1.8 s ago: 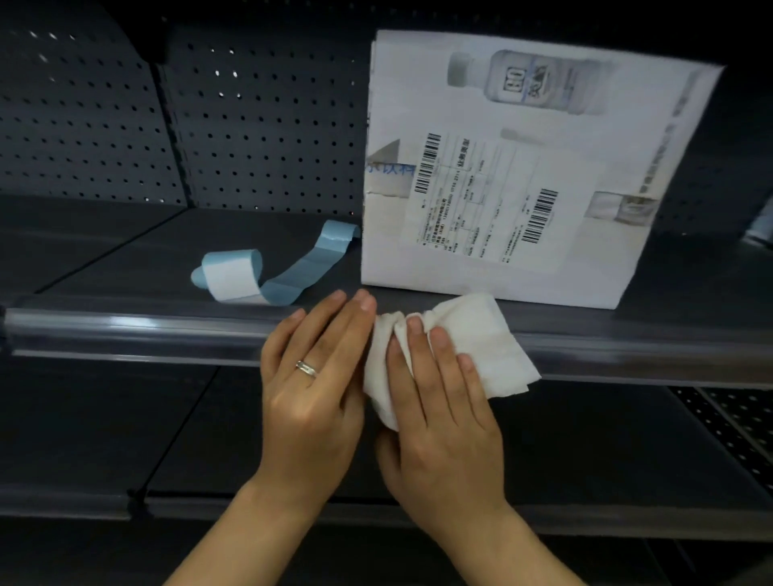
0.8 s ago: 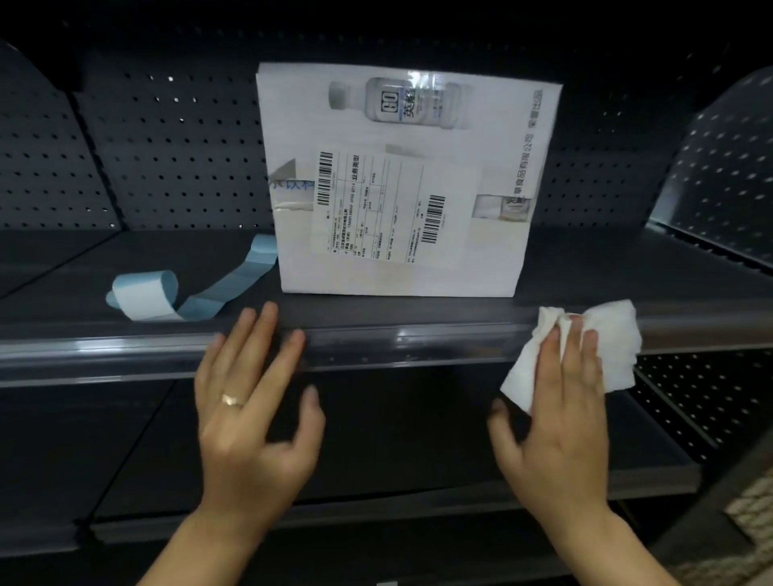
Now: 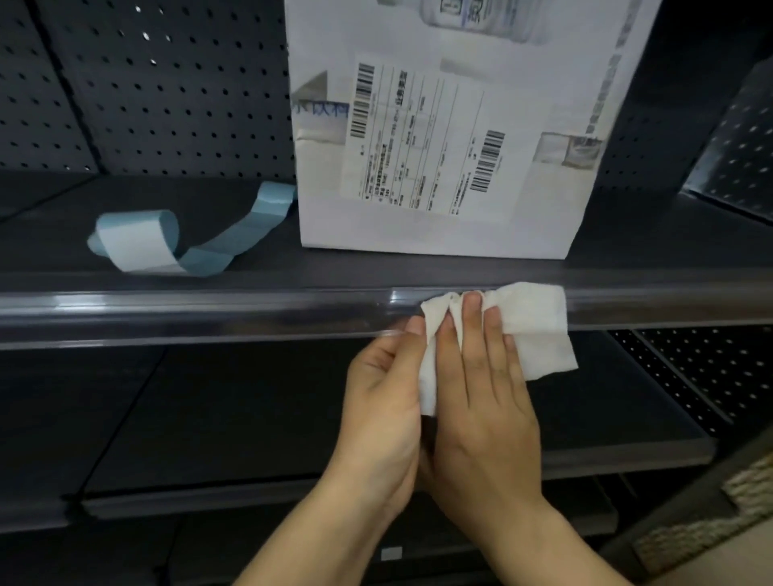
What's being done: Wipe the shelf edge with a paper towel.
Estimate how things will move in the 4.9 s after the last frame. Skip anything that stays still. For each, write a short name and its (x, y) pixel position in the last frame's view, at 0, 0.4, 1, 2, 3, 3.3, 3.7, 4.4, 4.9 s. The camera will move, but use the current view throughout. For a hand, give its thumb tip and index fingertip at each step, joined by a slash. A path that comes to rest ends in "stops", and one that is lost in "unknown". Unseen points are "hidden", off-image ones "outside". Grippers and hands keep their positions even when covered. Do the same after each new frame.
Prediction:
white paper towel: (498, 338) (500, 303) (494, 296) (477, 347) (491, 300) (479, 327) (496, 387) outside outside
left hand: (421, 324)/(456, 316) (422, 324)/(461, 314) (431, 326)/(457, 313) (413, 332)/(451, 324) (421, 331)/(455, 318) (424, 328)/(455, 325) (444, 370)/(471, 355) outside outside
right hand: (417, 389)/(459, 312) (428, 361)/(458, 267) (426, 378)/(452, 264) (414, 430)/(454, 318) (413, 398)/(452, 267) (418, 433)/(447, 311) (419, 501)/(457, 364) outside/(701, 258) outside

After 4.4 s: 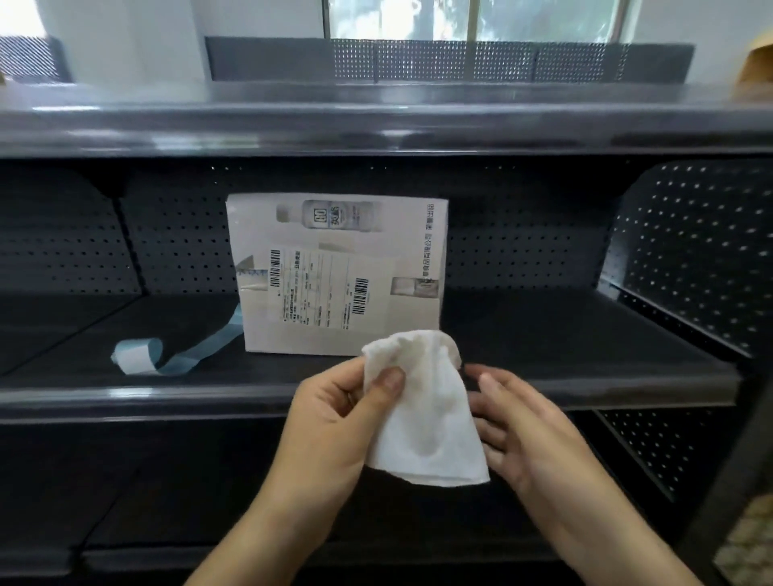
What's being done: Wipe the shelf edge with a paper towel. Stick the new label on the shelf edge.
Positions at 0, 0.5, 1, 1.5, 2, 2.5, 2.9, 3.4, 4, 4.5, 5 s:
white paper towel: (424, 408) (474, 388) (494, 389) (502, 377) (528, 311) (514, 349) (521, 359) (510, 345) (546, 347) stops
curled blue label backing strip: (173, 360) (173, 360) (173, 360) (173, 360) (173, 360) (173, 360) (173, 360) (173, 360) (173, 360) (173, 360) (180, 343)
small white label: (135, 359) (135, 359) (135, 359) (135, 359) (135, 359) (135, 359) (135, 359) (135, 359) (135, 359) (135, 359) (160, 355)
left hand: (400, 378)/(426, 363) (445, 341)/(462, 380) (499, 354)/(512, 349) (506, 310)/(479, 379) (521, 262)/(507, 300) (504, 315)/(488, 320) (573, 330)/(550, 309) (571, 360)/(511, 341) (235, 345)/(235, 330) (107, 376)/(95, 352) (134, 371)/(134, 347)
right hand: (477, 385)/(459, 368) (595, 361)/(572, 315) (653, 364)/(642, 333) (651, 331)/(654, 334) (625, 250)/(614, 272) (576, 316)/(570, 324) (556, 321)/(544, 298) (563, 334)/(548, 321) (391, 354)/(387, 355) (208, 375)/(197, 368) (154, 364)/(139, 344)

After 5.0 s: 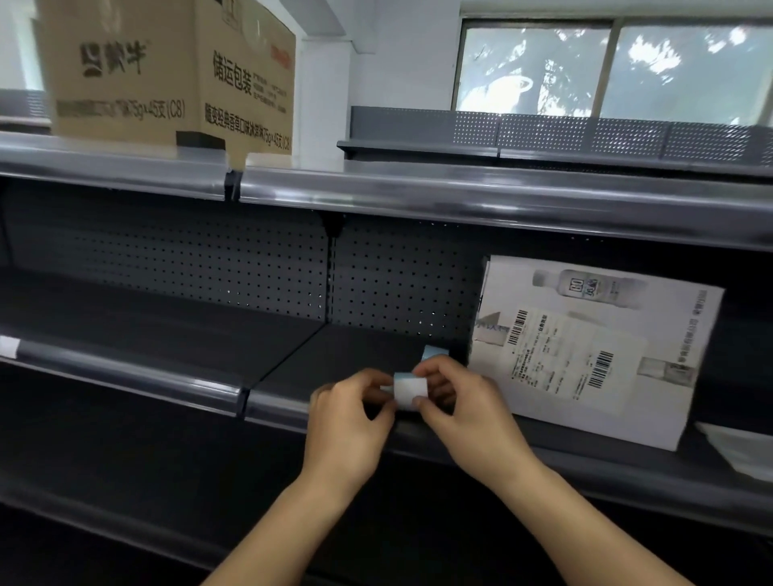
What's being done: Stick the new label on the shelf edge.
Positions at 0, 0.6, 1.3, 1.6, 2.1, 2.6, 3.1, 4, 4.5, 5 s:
curled blue label backing strip: (412, 381) (416, 363) (399, 372) (395, 373) (390, 366) (385, 380) stops
small white label: (411, 391) (426, 363) (426, 379) (425, 383) (479, 349) (540, 365) (623, 388) (623, 436) (579, 481) (559, 476)
left hand: (395, 403)/(399, 380) (415, 387)/(426, 377) (422, 380)/(435, 375) (422, 384)/(434, 381) (395, 372)/(389, 353) (524, 369)/(534, 377) (612, 379)/(618, 395) (599, 427)/(607, 438) (559, 464)/(564, 480) (539, 454)/(543, 482)
right hand: (417, 401)/(411, 380) (439, 369)/(438, 362) (428, 381)/(423, 371) (425, 385)/(422, 376) (490, 345)/(481, 344) (554, 364)/(551, 358) (647, 392)/(644, 396) (639, 429)/(642, 446) (597, 475)/(593, 486) (576, 465)/(572, 490)

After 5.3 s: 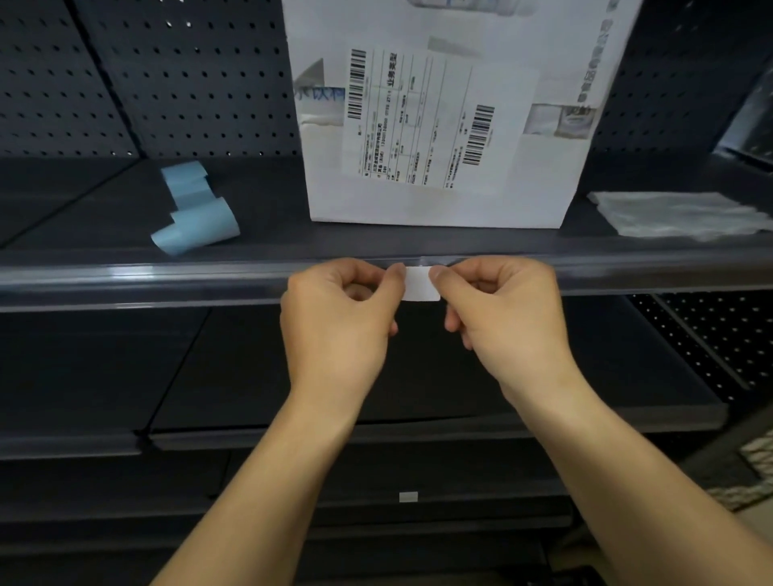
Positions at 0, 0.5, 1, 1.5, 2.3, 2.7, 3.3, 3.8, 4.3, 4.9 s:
left hand: (400, 259)/(399, 293) (398, 259)/(399, 291) (400, 257)/(396, 294) (384, 248)/(378, 224) (396, 259)/(392, 252) (399, 258)/(392, 255) (398, 276)/(388, 251) (410, 288)/(389, 254) (417, 288)/(378, 259) (401, 280)/(378, 264)
right hand: (436, 266)/(431, 288) (435, 262)/(430, 289) (431, 256)/(446, 292) (445, 250)/(459, 221) (431, 263)/(437, 258) (437, 264)/(446, 263) (434, 281)/(445, 266) (429, 292)/(448, 265) (419, 292)/(447, 265) (443, 292)/(448, 265)

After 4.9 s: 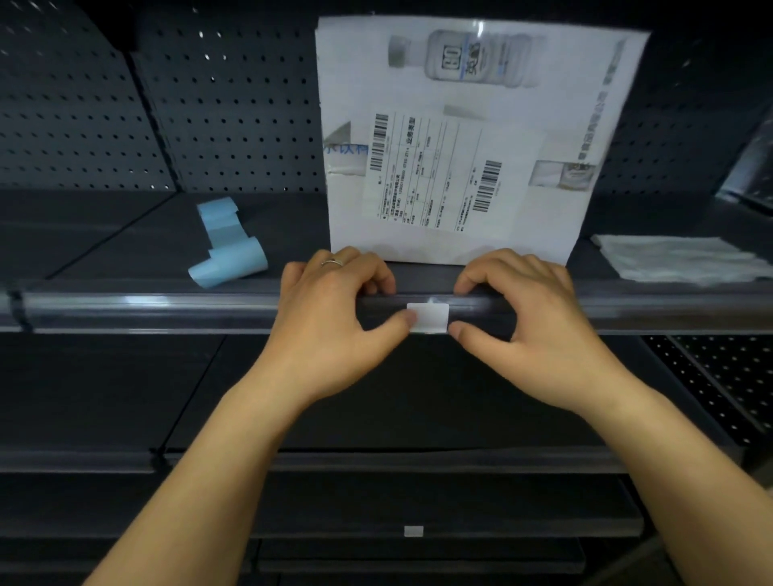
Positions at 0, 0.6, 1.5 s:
left hand: (414, 314)/(393, 299) (427, 304)/(395, 296) (426, 304)/(394, 294)
right hand: (453, 327)/(457, 301) (433, 297)/(459, 298) (438, 306)/(458, 300)

